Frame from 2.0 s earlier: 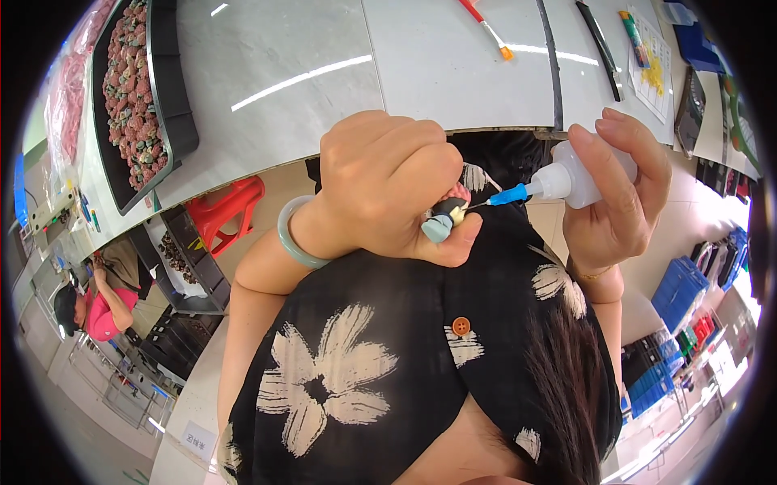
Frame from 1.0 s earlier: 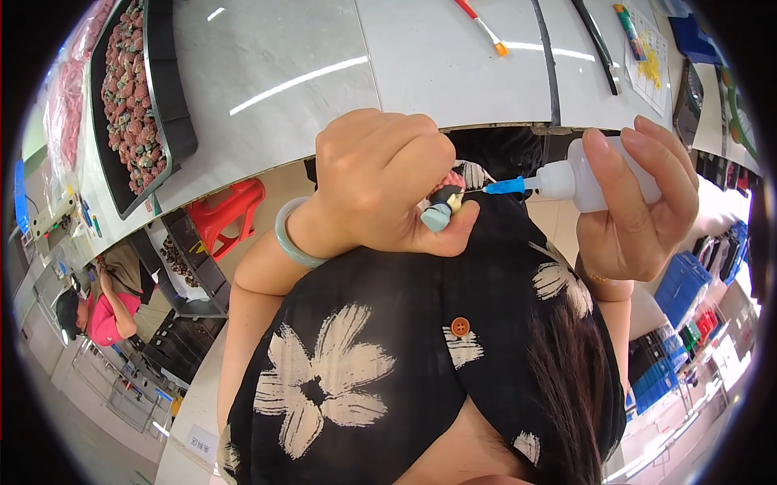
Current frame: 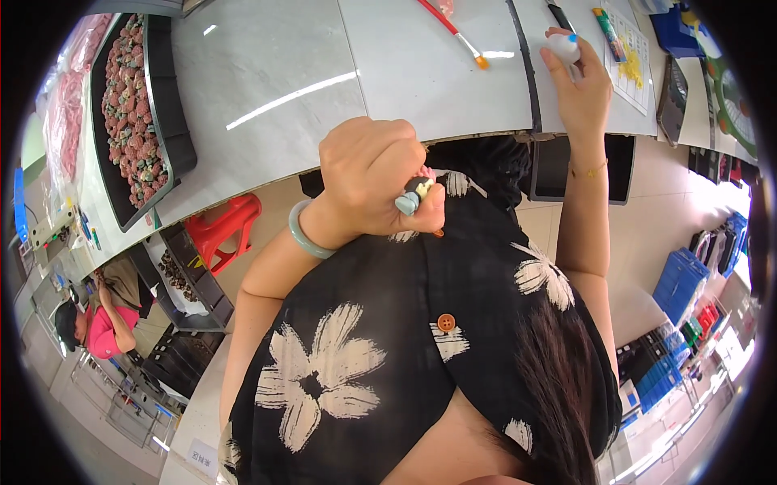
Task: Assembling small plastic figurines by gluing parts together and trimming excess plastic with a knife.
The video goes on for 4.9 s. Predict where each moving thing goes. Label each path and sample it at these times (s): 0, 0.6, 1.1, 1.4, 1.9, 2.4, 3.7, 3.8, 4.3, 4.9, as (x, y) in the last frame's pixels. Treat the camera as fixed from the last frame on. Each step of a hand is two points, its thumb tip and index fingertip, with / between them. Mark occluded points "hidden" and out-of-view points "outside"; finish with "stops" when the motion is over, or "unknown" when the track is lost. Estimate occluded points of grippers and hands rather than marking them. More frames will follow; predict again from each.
pink-haired plastic figurine: (415, 192) (448, 164) (569, 135) (566, 131) (532, 134) (521, 152) (504, 160) (505, 153) (505, 140) (513, 157)
left hand: (432, 179)/(394, 175) (469, 144)/(433, 140) (545, 153)/(544, 87) (545, 150)/(549, 88) (515, 159)/(524, 113) (508, 176)/(512, 140) (490, 183)/(496, 149) (490, 178)/(494, 139) (484, 165)/(481, 121) (493, 179)/(496, 141)
right hand: (546, 54)/(555, 39) (464, 211)/(510, 126) (552, 143)/(578, 110) (548, 145)/(588, 120) (522, 148)/(555, 132) (518, 162)/(543, 148) (502, 172)/(520, 163) (505, 169)/(520, 152) (502, 154)/(516, 128) (505, 169)/(524, 156)

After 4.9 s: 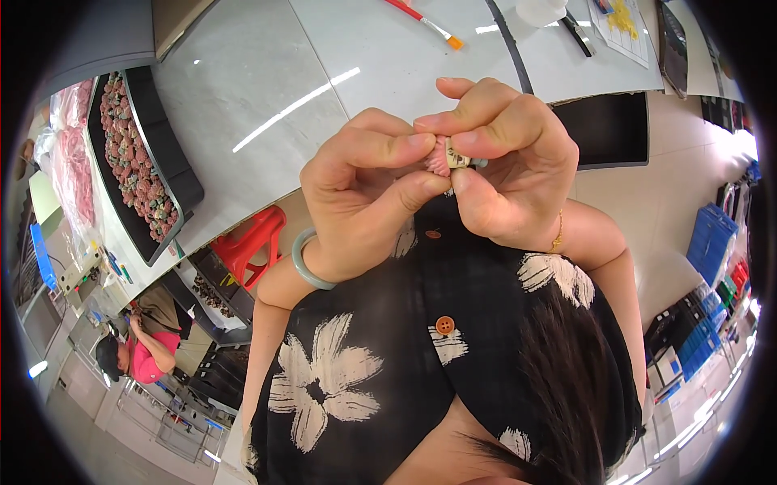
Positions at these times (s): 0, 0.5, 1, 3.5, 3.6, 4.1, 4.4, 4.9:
pink-haired plastic figurine: (452, 155) (443, 114) (473, 38) (464, 49) (463, 49) (465, 50) (466, 56) (443, 129)
left hand: (436, 184)/(420, 144) (432, 145)/(418, 99) (391, 80)/(381, 48) (402, 82)/(400, 57) (401, 83)/(399, 59) (403, 84)/(401, 60) (404, 98)/(401, 68) (431, 149)/(427, 95)
right hand: (448, 170)/(462, 152) (448, 122)/(456, 92) (473, 50)/(485, 7) (462, 57)/(474, 15) (463, 58)/(473, 17) (464, 59)/(471, 16) (464, 70)/(472, 21) (441, 166)/(453, 100)

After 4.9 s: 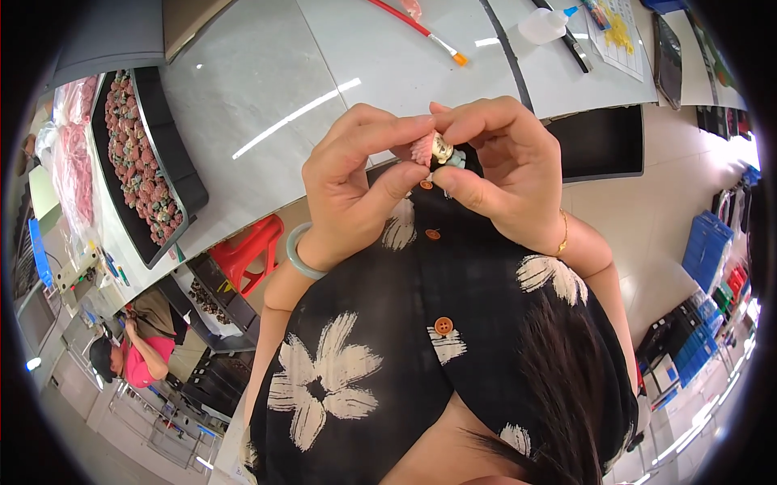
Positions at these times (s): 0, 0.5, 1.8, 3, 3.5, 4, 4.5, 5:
pink-haired plastic figurine: (438, 150) (428, 170) (450, 131) (394, 143) (399, 194) (404, 213) stops
black utility knife: (566, 34) (566, 34) (566, 34) (517, 113) (587, 142) (584, 176) (582, 196) (577, 214)
left hand: (427, 169)/(425, 119) (405, 182)/(416, 136) (427, 128)/(455, 88) (370, 135)/(406, 109) (389, 176)/(418, 167) (397, 199)/(418, 199) stops
right hand: (436, 185)/(448, 124) (420, 211)/(435, 158) (579, 95)/(595, 83) (531, 145)/(503, 127) (622, 208)/(537, 134) (467, 239)/(474, 185) (438, 256)/(451, 202) (432, 254)/(446, 208)

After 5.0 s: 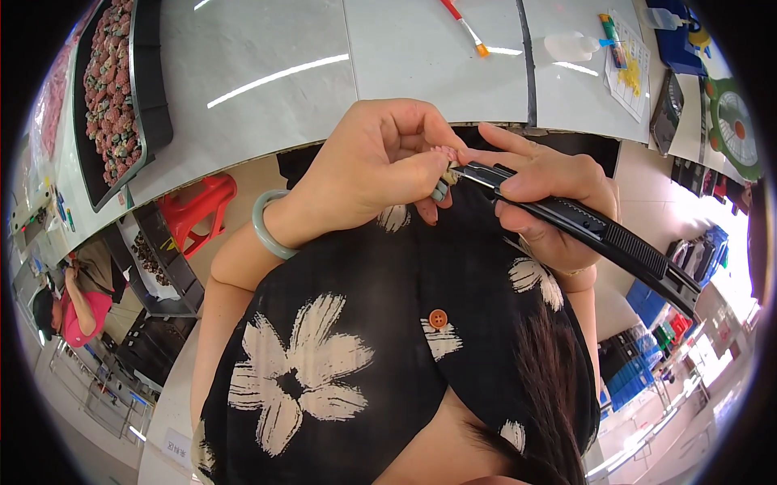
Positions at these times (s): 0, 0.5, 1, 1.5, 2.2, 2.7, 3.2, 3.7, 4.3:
pink-haired plastic figurine: (446, 172) (452, 173) (452, 175) (455, 171) (471, 156) (472, 152) (465, 156) (442, 130) (441, 115)
black utility knife: (583, 226) (593, 211) (587, 221) (591, 224) (605, 234) (623, 189) (605, 110) (471, 38) (451, 36)
left hand: (445, 155)/(453, 163) (453, 154)/(456, 163) (455, 154)/(457, 163) (455, 150)/(460, 158) (473, 138)/(481, 145) (473, 134)/(488, 141) (446, 144)/(492, 148) (432, 98)/(476, 107) (403, 102)/(462, 72)
right hand: (490, 230)/(512, 178) (490, 226)/(514, 181) (491, 227)/(513, 178) (500, 217)/(521, 171) (508, 219)/(538, 165) (579, 191)/(571, 139) (578, 93)/(551, 102) (470, 67)/(482, 60) (451, 68)/(471, 54)

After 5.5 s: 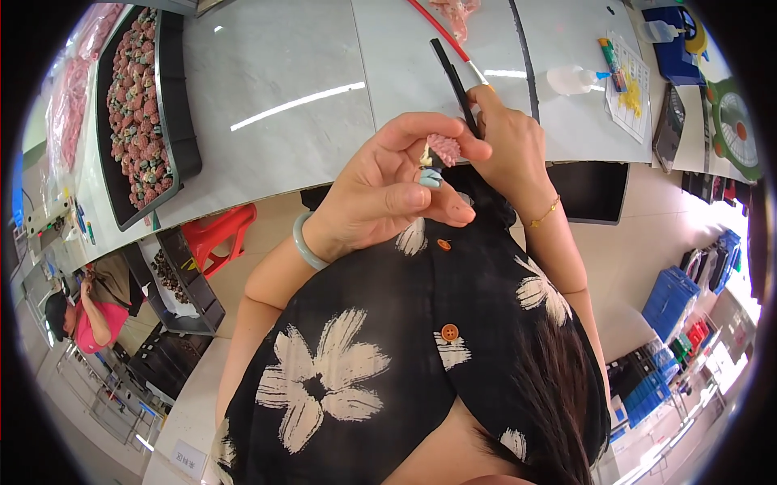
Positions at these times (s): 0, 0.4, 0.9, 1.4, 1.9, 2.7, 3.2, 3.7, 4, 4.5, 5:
pink-haired plastic figurine: (436, 159) (422, 151) (55, 165) hidden hidden hidden hidden hidden hidden hidden hidden
glue bottle with blue nozzle: (572, 80) (572, 80) (572, 80) (572, 80) (572, 80) (572, 80) (572, 80) (572, 80) (572, 80) (567, 98) (548, 173)
black utility knife: (456, 86) (450, 80) (454, 93) (485, 76) (485, 73) (448, 50) (436, 62) stops
pink-haired plastic figurine: hidden hidden hidden hidden hidden (345, 190) (455, 248) (463, 220) (455, 194) (441, 226) (438, 212)
left hand: (424, 196)/(450, 108) (408, 187)/(425, 93) (60, 163)/(50, 146) unknown
right hand: (459, 127)/(474, 102) (451, 117)/(468, 97) (457, 127)/(477, 101) (585, 118)/(583, 79) (621, 73)/(625, 57) (480, 120)/(490, 43) (457, 254)/(478, 214) (476, 221)/(491, 201) (564, 176)/(630, 162) (557, 110)/(563, 87) (537, 180)/(551, 156)

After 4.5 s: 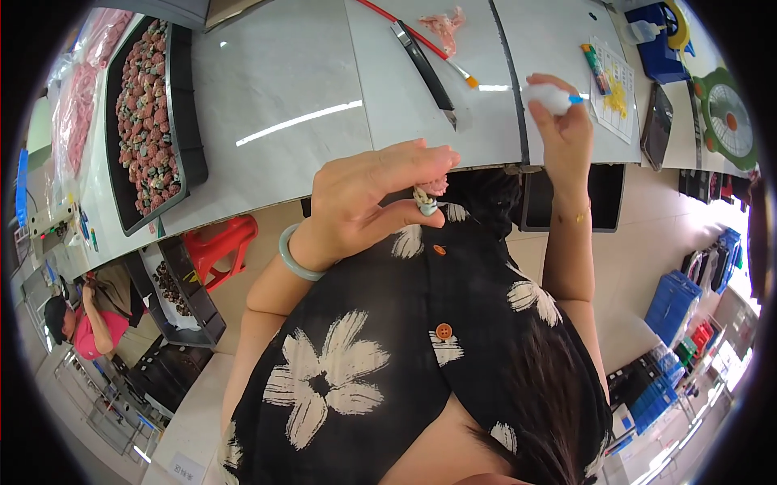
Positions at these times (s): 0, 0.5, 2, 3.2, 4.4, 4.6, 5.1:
glue bottle with blue nozzle: (549, 99) (533, 168) (543, 169) (572, 128) (568, 80) stops
pink-haired plastic figurine: (426, 194) (424, 185) (425, 193) (413, 158) (416, 130) stops
left hand: (439, 223)/(446, 158) (434, 218)/(439, 146) (433, 214)/(439, 158) (431, 183)/(430, 134) (427, 142)/(425, 113) stops
right hand: (529, 103)/(533, 84) (511, 160)/(516, 134) (520, 167)/(506, 144) (549, 123)/(561, 98) (425, 160)/(431, 100) (426, 155)/(428, 104) (427, 155)/(429, 106)

